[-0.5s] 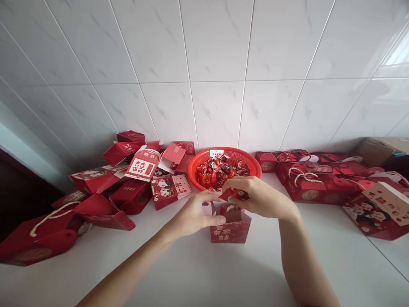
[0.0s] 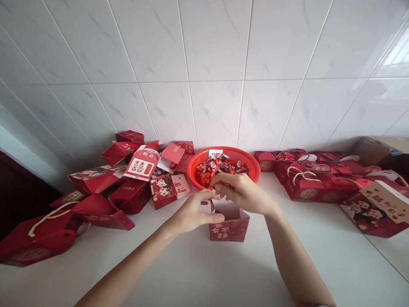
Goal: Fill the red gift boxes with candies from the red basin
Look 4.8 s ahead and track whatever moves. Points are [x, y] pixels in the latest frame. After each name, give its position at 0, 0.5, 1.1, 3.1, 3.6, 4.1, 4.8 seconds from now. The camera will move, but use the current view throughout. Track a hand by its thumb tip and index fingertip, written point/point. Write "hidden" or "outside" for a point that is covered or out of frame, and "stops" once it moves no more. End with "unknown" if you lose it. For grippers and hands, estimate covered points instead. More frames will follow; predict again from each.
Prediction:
red floral gift box with gold characters: [229, 224] [229, 224] [231, 221] outside stops
plain red gift box with window: hidden hidden hidden [124, 237] [173, 234] [208, 248] [222, 225]
left hand: [225, 218]/[225, 199] [226, 218]/[226, 201] [219, 206]/[223, 189] [128, 213]/[115, 206] [190, 236]/[188, 213] [195, 223]/[194, 210] [218, 214]/[220, 199]
right hand: [220, 187]/[215, 195] [222, 186]/[218, 191] [240, 206]/[234, 200] unknown

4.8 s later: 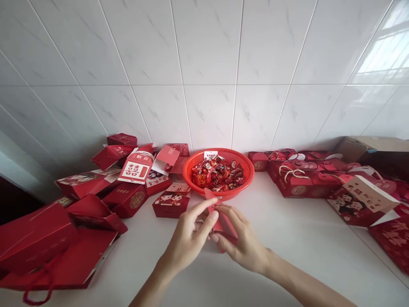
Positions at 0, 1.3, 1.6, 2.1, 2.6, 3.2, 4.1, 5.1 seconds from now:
plain red gift box with window: [219, 223] [220, 224] [223, 215] [219, 216] stops
handful of red wrapped candies: hidden hidden hidden hidden hidden [228, 161] [238, 164] [240, 164]
left hand: [215, 212]/[216, 198] [213, 197]/[213, 195] [216, 189]/[219, 190] [216, 162]/[217, 160] [216, 166]/[218, 165] [221, 165]/[230, 159] [224, 160]/[224, 160] [224, 166]/[227, 169]
right hand: [215, 235]/[214, 210] [237, 175]/[236, 181] [240, 158]/[240, 164] [233, 163]/[232, 166] [233, 162]/[232, 165] [231, 157]/[234, 162] [238, 156]/[238, 157] [243, 157]/[243, 158]

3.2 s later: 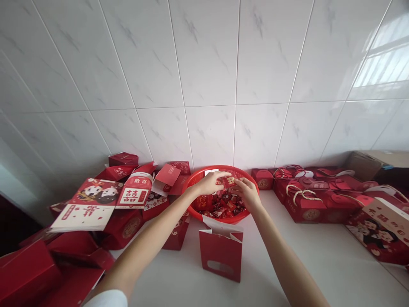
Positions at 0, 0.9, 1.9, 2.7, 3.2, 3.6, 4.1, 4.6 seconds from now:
handful of red wrapped candies: [230, 182] [241, 185] [244, 185] [240, 185] stops
left hand: [223, 186]/[232, 179] [226, 180]/[227, 180] [227, 186]/[230, 188] [201, 193]/[202, 190] [209, 185]/[202, 187] [210, 178]/[210, 177] [203, 182]/[209, 184] [201, 189]/[207, 186]
right hand: [233, 178]/[237, 183] [241, 176]/[241, 177] [246, 177]/[246, 178] [241, 175]/[243, 176] [241, 175]/[241, 175] stops

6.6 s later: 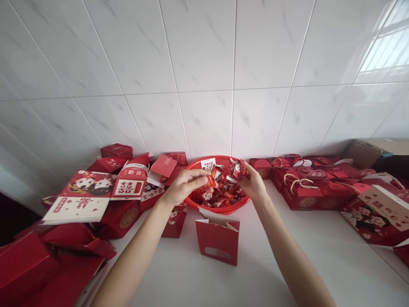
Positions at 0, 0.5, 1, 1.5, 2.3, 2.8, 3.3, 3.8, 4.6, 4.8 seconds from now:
plain red gift box with window: [218, 239] [218, 239] [223, 230] [224, 232] [225, 234] [225, 235] [225, 234] [226, 225] [217, 226] [220, 228]
handful of red wrapped candies: [237, 170] [248, 168] [247, 173] [244, 175] [235, 178] [229, 200] hidden hidden hidden hidden
left hand: [210, 181]/[214, 181] [215, 215]/[221, 210] [217, 205]/[220, 205] [219, 223]/[223, 206] [222, 229]/[227, 209] [221, 229]/[228, 207] [223, 221]/[228, 208] [220, 208]/[223, 194] [205, 196]/[205, 194] [206, 201]/[209, 188]
right hand: [241, 161]/[241, 162] [254, 156]/[255, 160] [250, 160]/[251, 165] [246, 163]/[245, 168] [231, 176]/[230, 182] [219, 204]/[219, 208] [221, 209]/[216, 209] [234, 210]/[227, 183] [226, 190]/[227, 198] [227, 190]/[228, 197]

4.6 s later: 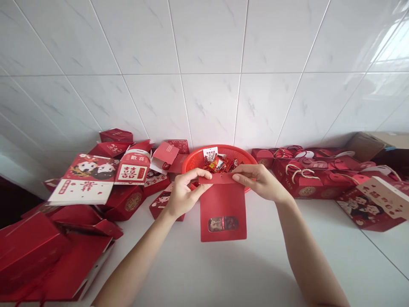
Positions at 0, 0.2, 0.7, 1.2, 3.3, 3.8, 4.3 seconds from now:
plain red gift box with window: [223, 209] [226, 211] [227, 205] [293, 180] hidden hidden hidden
red and cream gift box with cartoon couple: [164, 205] [164, 205] [164, 205] [164, 205] [164, 205] [167, 207] [178, 237]
left hand: [211, 180]/[210, 180] [212, 185]/[214, 173] [214, 180]/[215, 175] [228, 194]/[229, 192] unknown
right hand: [233, 174]/[232, 183] [234, 175]/[233, 182] [236, 176]/[233, 181] [329, 161]/[320, 165] [192, 216]/[196, 218] [174, 202]/[182, 207] [195, 240]/[206, 242]

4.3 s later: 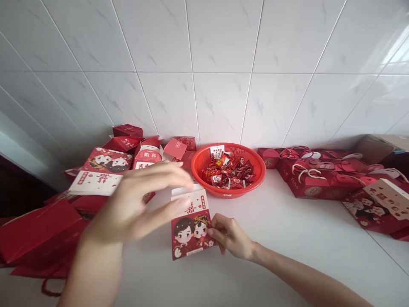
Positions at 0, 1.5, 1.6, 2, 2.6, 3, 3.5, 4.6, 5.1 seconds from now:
red and cream gift box with cartoon couple: [192, 225] [221, 213] stops
right hand: [206, 230]/[215, 234] [234, 187]/[236, 182] unknown

